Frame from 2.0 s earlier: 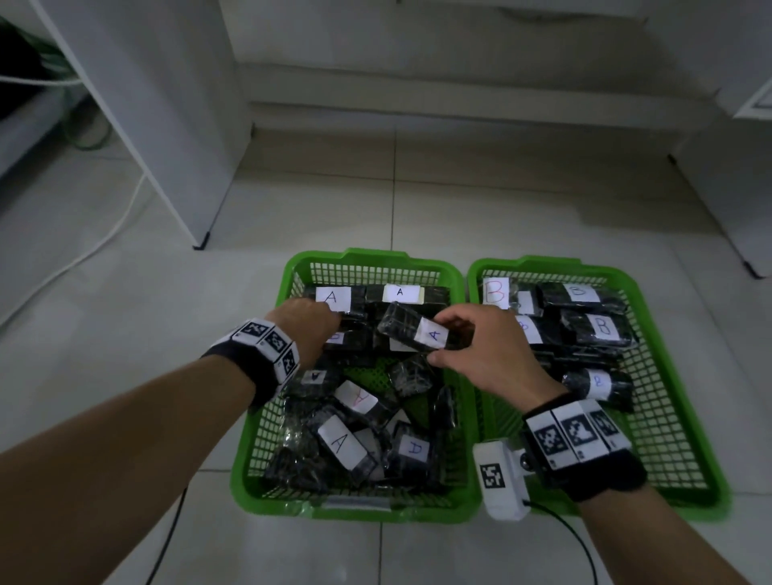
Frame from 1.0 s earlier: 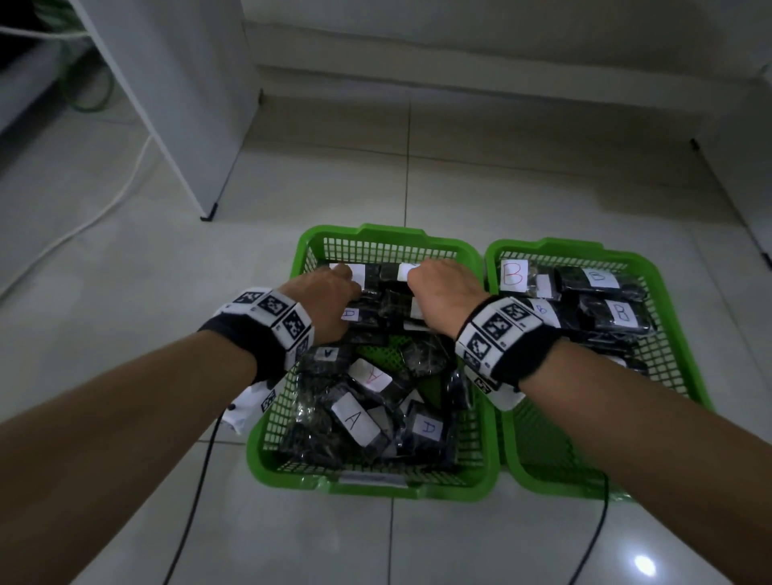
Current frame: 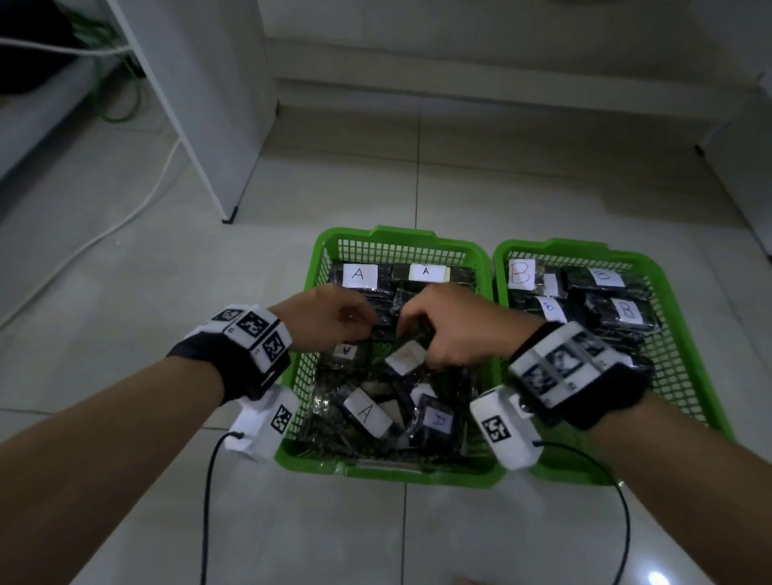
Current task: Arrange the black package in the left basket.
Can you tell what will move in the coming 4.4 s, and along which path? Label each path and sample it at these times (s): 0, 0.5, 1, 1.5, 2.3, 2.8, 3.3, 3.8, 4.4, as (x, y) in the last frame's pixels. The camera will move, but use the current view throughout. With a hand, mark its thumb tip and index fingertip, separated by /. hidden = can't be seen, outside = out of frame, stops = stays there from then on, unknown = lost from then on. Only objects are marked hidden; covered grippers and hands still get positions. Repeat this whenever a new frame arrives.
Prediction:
long black package with blue A label: (404, 300) (409, 302) (411, 302) (413, 303) (410, 305) (431, 300) stops
long black package with red A label: (404, 358) (398, 318) (347, 291) (360, 304) (367, 303) stops
black package with wide A_ label: hidden hidden hidden hidden hidden hidden (404, 333) (380, 332) (430, 354)
small black package with thin A label: (435, 351) (435, 351) (435, 351) (435, 351) (435, 351) hidden hidden hidden (475, 324)
left hand: (368, 330)/(381, 322) (388, 312)/(391, 313) (335, 305)/(340, 276) (338, 316)/(343, 292) (346, 332)/(350, 291) (358, 328)/(360, 337) (382, 337)/(386, 321) (359, 334)/(363, 322) (413, 350)/(410, 340)
right hand: (422, 364)/(406, 342) (392, 304)/(399, 274) (362, 311)/(352, 285) (438, 316)/(432, 300) (429, 301)/(420, 296) (392, 387)/(403, 372) (420, 373)/(420, 328) (438, 366)/(435, 360) (481, 319)/(473, 304)

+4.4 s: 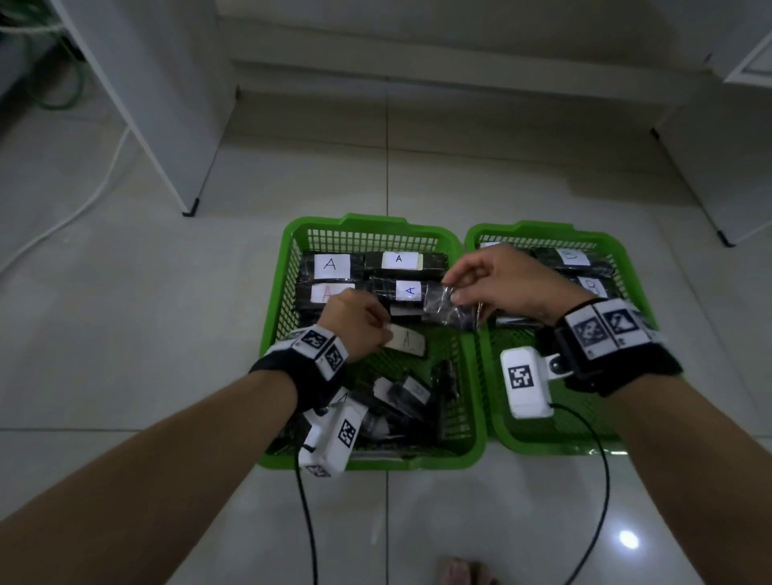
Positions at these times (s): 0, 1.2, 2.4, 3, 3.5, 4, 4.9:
black package with wide A_ label: (405, 340) (411, 323) stops
small black package with thin A label: (449, 308) (458, 310) (353, 276) (290, 278) (323, 289) (333, 238) (333, 247)
small black package with bold A label: (322, 341) (322, 341) (322, 341) (314, 329) (406, 299) (453, 277) (377, 249)
left hand: (389, 337)/(386, 327) (307, 296)/(301, 284) (346, 271)/(343, 276) (277, 284)/(276, 277) (309, 297)/(312, 266) (334, 258)/(330, 217) (315, 252)/(328, 241)
right hand: (454, 302)/(446, 288) (466, 300)/(461, 292) (365, 305)/(386, 273) (340, 337)/(339, 335) (416, 293)/(417, 290) (456, 261)/(445, 245) (376, 273)/(376, 234)

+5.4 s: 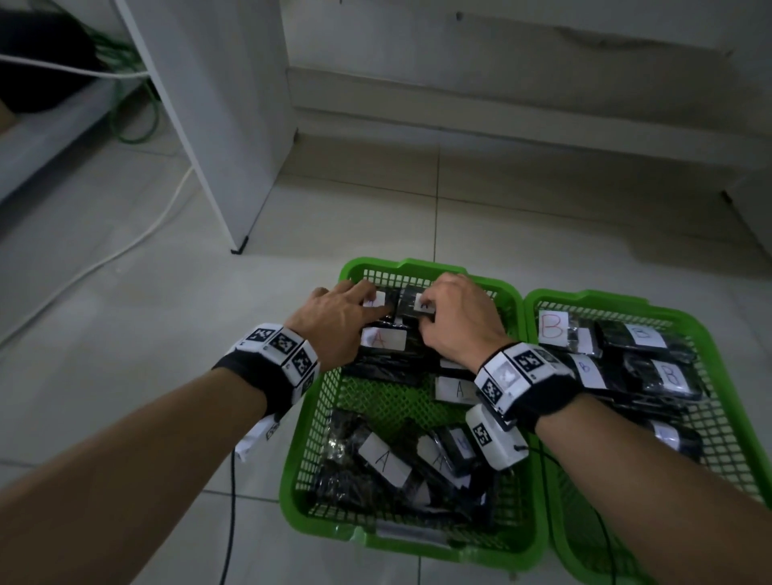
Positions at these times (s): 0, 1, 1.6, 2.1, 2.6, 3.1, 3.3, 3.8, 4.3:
long black package with red A label: (386, 339) (386, 339) (386, 339) (386, 339) (386, 339) (401, 360) (398, 361) (387, 337) (387, 337)
long black package with rounded A label: (440, 461) hidden (489, 349) (452, 383) (454, 389) (440, 389) (443, 379) (446, 379) (450, 383)
left hand: (360, 335)/(394, 304) (365, 461)/(374, 429) (425, 373)/(430, 378) (424, 383)/(414, 386) (420, 376)/(398, 390) (376, 371)/(384, 339) (377, 361)/(383, 343) (372, 318)/(382, 314) (368, 353)/(383, 323)
right hand: (420, 318)/(418, 310) (423, 494)/(442, 451) (489, 389)/(491, 344) (464, 411)/(463, 368) (495, 384)/(485, 378) (460, 405)/(461, 378) (463, 391)/(462, 370) (463, 394)/(465, 380) (462, 404)/(471, 381)

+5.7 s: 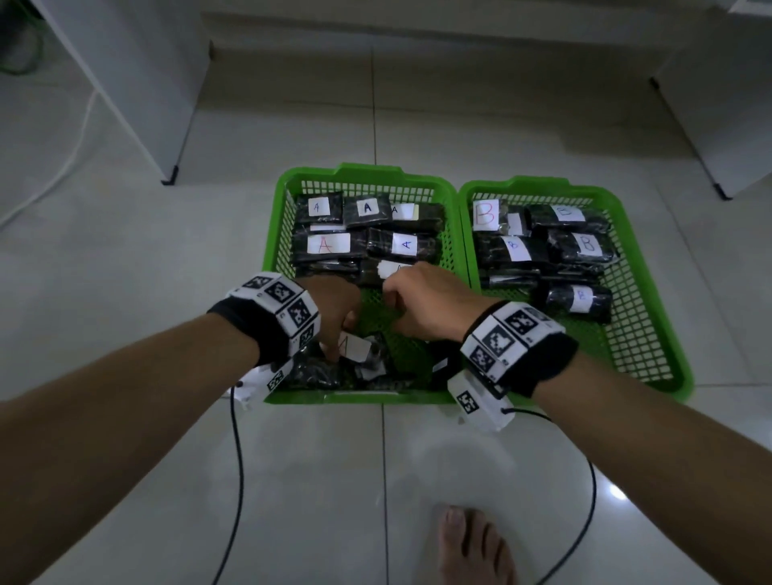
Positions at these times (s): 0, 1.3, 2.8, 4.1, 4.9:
long black package with large A label: (353, 347) (378, 227) (327, 235) stops
brownish-black package with A label: (302, 333) (302, 333) (300, 336) (373, 220) (315, 279)
left hand: (333, 363)/(336, 335) (295, 264)/(291, 194) (280, 253)/(295, 257) (352, 234)/(353, 201) (264, 257)/(277, 227)
right hand: (402, 325)/(397, 316) (391, 244)/(393, 224) (309, 334)/(314, 305) (404, 244)/(404, 201) (336, 308)/(330, 275)

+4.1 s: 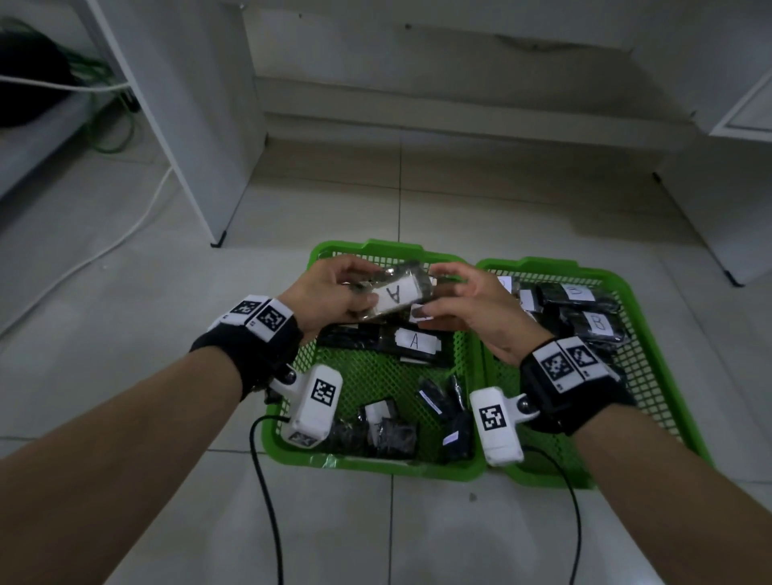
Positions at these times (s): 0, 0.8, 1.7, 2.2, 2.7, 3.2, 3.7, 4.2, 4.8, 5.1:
brownish-black package with A label: (396, 293) (339, 342) (424, 269) (419, 267) (389, 248) (348, 257) (354, 262) (359, 261) (407, 269) (425, 317)
left hand: (375, 304)/(378, 275) (293, 318)/(308, 292) (374, 308)/(401, 278) (361, 306)/(393, 279) (338, 305)/(342, 268) (326, 307)/(326, 256) (330, 307)/(331, 255) (328, 287)/(333, 264) (396, 297)/(399, 250) (411, 346)/(416, 303)
right hand: (422, 315)/(424, 276) (355, 370)/(352, 338) (452, 290)/(438, 275) (438, 294)/(430, 269) (397, 279)/(400, 249) (363, 281)/(363, 266) (377, 284)/(379, 279) (378, 274)/(386, 271) (436, 272)/(434, 261) (429, 350)/(435, 316)

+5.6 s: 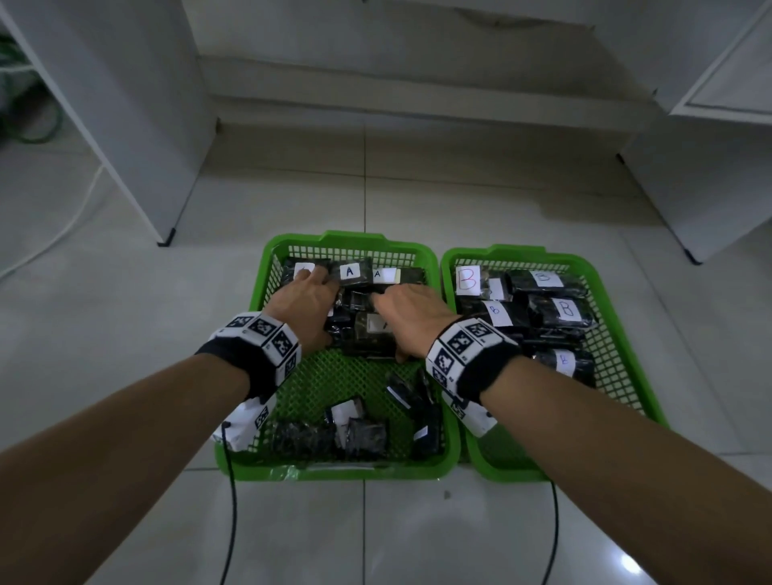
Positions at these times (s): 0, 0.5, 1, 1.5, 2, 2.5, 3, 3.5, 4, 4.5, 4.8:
small black package with blue A label: (402, 393) (402, 393) (386, 321) (384, 301) (401, 298) (387, 269) stops
small black package with A label: (423, 388) (423, 388) (423, 388) (423, 388) (423, 388) (423, 388) (406, 359) (389, 330) (381, 315) (369, 303) (365, 299)
left hand: (330, 341)/(334, 286) (325, 335)/(336, 281) (372, 286)/(367, 320) (361, 297)/(365, 283) (381, 303)/(377, 297) (347, 314)/(357, 277) (372, 347)/(367, 353) (372, 330)/(372, 331) (360, 317)/(362, 293) (307, 317)/(319, 306) (313, 318)/(322, 307)
right hand: (401, 341)/(386, 312) (382, 369)/(402, 353) (391, 320)/(404, 312) (387, 339)/(392, 264) (391, 328)/(406, 286) (402, 287)/(400, 284) (413, 373)/(408, 360) (400, 354)/(396, 335) (374, 343)/(379, 306) (376, 320)/(377, 315) (380, 320)/(375, 315)

